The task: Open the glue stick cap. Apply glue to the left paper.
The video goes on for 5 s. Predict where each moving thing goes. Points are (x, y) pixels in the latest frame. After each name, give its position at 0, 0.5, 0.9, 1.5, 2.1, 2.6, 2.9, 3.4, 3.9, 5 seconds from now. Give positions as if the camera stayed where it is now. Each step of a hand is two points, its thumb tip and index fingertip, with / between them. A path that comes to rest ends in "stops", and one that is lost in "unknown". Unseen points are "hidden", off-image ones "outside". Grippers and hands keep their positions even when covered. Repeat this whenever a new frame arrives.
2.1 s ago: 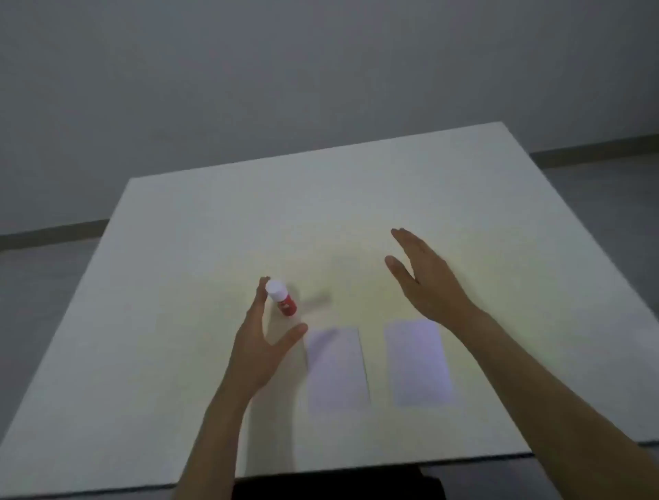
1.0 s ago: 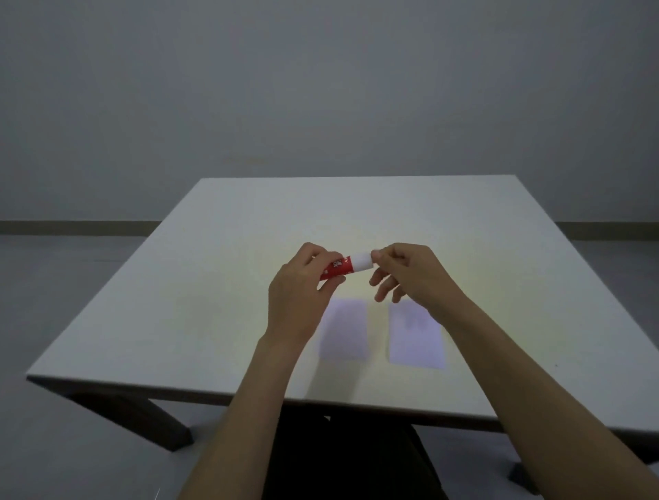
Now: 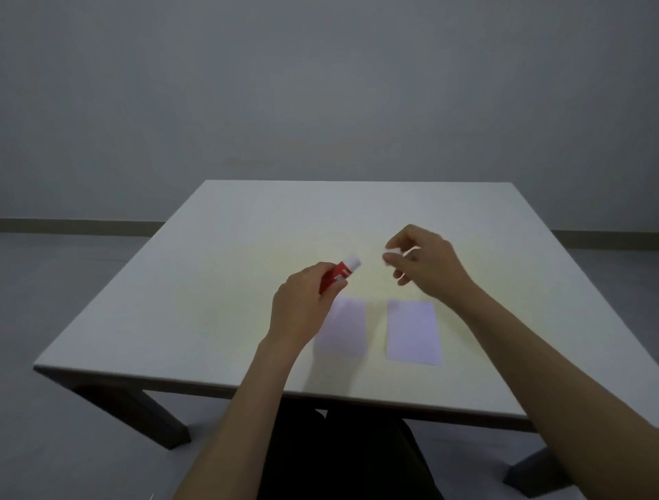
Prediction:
red glue stick: (336, 274) (323, 286) (335, 266) (355, 265) (356, 266) (359, 280) (371, 280) (345, 302) (363, 312) (361, 303)
white glue stick cap: (393, 256) (449, 277) stops
left hand: (341, 279)/(337, 270) (323, 279)/(322, 265) (330, 256)/(323, 255) (350, 254)/(345, 251) (348, 255)/(346, 252) (357, 269)/(355, 265) (321, 318)/(319, 272) (322, 345)/(326, 293) stops
right hand: (386, 256)/(390, 252) (444, 284)/(443, 273) (356, 301)/(361, 258) (377, 265)/(369, 275) (374, 274)/(369, 284) (369, 269)/(346, 292) (371, 279)/(368, 282) (344, 298)/(348, 296) (358, 310)/(358, 302) (360, 300)/(357, 298)

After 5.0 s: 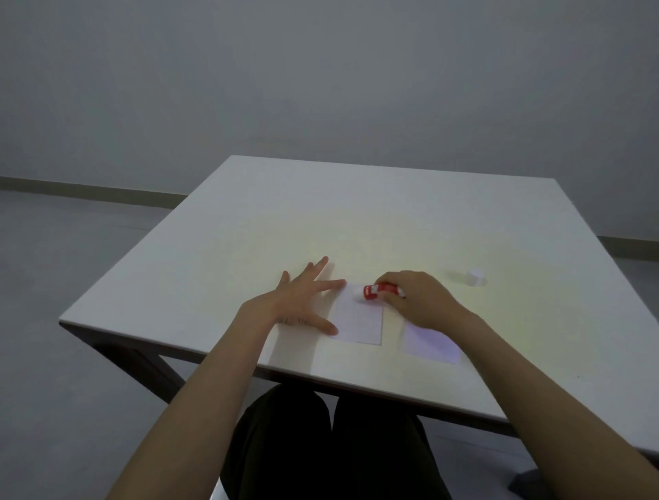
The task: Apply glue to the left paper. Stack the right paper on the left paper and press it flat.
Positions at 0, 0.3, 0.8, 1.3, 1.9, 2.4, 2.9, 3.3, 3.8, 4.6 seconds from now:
red glue stick: (380, 292) (395, 312) (384, 305) (398, 278) (332, 233) (316, 225) (314, 237) stops
pale lavender paper sheet: (357, 314) (352, 320) (360, 319) (357, 310) (357, 310) (357, 310) (357, 310) (358, 301) (351, 301) (413, 306)
left hand: (337, 332)/(344, 279) (337, 332)/(344, 279) (337, 332)/(350, 285) (339, 327)/(344, 282) (336, 226)/(338, 229) (317, 222)/(316, 231) (313, 235)/(315, 244) (325, 235)/(298, 211) (290, 264)/(274, 251) (371, 294)/(386, 299)
right hand: (379, 288)/(375, 286) (392, 311)/(386, 308) (383, 304)/(377, 299) (400, 277)/(394, 274) (384, 286)/(383, 269) (425, 333)/(413, 327) (371, 343)/(369, 335) (315, 361)/(346, 354) (346, 347)/(343, 358) (462, 323)/(453, 333)

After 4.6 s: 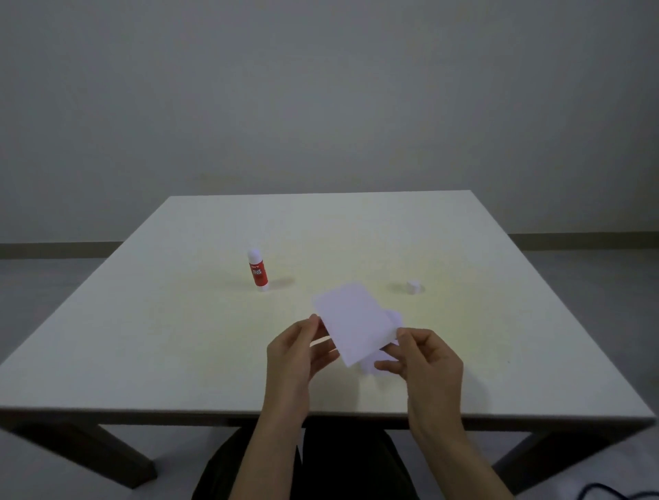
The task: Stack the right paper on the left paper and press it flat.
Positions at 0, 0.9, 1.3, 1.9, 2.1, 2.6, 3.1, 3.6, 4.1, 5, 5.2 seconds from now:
pale lavender paper sheet: (356, 323) (381, 335) (381, 337) (382, 340) (381, 341) (368, 343) (328, 344) (324, 343) (330, 344) stops
left hand: (315, 317)/(330, 320) (357, 326)/(357, 331) (356, 329)/(357, 333) (358, 334)/(358, 337) (359, 335)/(356, 338) (353, 354)/(349, 313) (314, 357)/(314, 312) (317, 363)/(315, 312) stops
right hand: (400, 331)/(392, 341) (403, 335)/(408, 344) (404, 338)/(407, 345) (409, 344)/(412, 349) (412, 344)/(412, 345) (389, 337)/(391, 333) (349, 370)/(342, 347) (337, 340)/(331, 306) (353, 335)/(345, 302) (346, 333)/(333, 302) (335, 381)/(318, 343)

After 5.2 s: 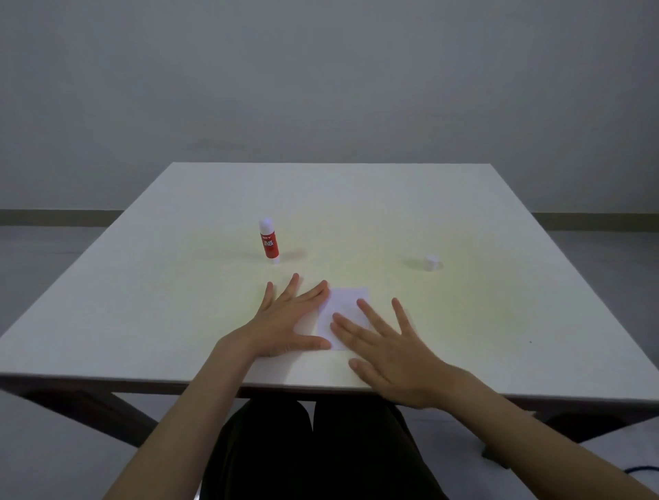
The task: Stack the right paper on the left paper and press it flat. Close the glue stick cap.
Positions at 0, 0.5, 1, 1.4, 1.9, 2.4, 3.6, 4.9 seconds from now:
red glue stick: (270, 242) (270, 242) (270, 242) (270, 242) (271, 243) (354, 253) (363, 252) (316, 263)
white glue stick cap: (432, 263) (432, 263) (432, 263) (432, 263) (432, 263) (432, 263) (432, 263) (392, 258)
left hand: (331, 340)/(328, 282) (331, 340)/(327, 283) (331, 341)/(327, 282) (328, 328)/(326, 279) (274, 238)/(265, 230) (359, 243)/(363, 238) (377, 243)/(377, 231) (323, 266)/(322, 235)
right hand: (352, 356)/(334, 318) (365, 348)/(349, 310) (357, 338)/(345, 301) (358, 330)/(350, 294) (425, 284)/(411, 262) (364, 260)/(338, 264) (342, 283)/(372, 276) (386, 268)/(385, 253)

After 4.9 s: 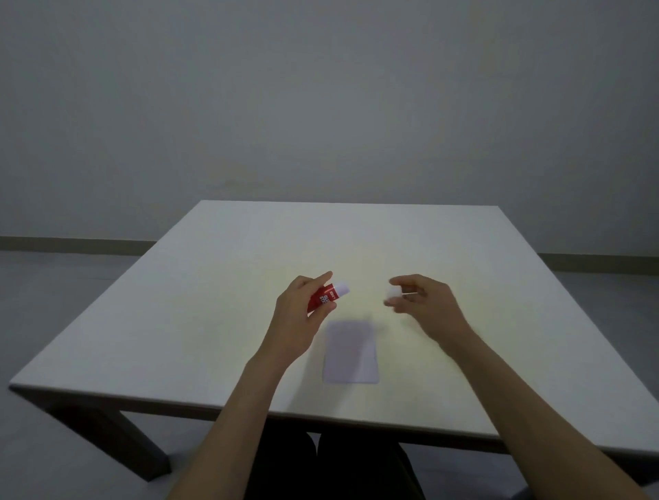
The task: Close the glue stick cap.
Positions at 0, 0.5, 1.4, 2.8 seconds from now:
red glue stick: (324, 296) (334, 306) (340, 306) (305, 290)
white glue stick cap: (394, 294) (361, 302) (368, 300) (304, 275)
left hand: (330, 299)/(330, 270) (344, 313)/(347, 295) (352, 313)/(352, 295) (314, 292)/(302, 285)
right hand: (391, 303)/(390, 288) (358, 282)/(376, 317) (384, 267)/(380, 305) (382, 303)/(380, 317)

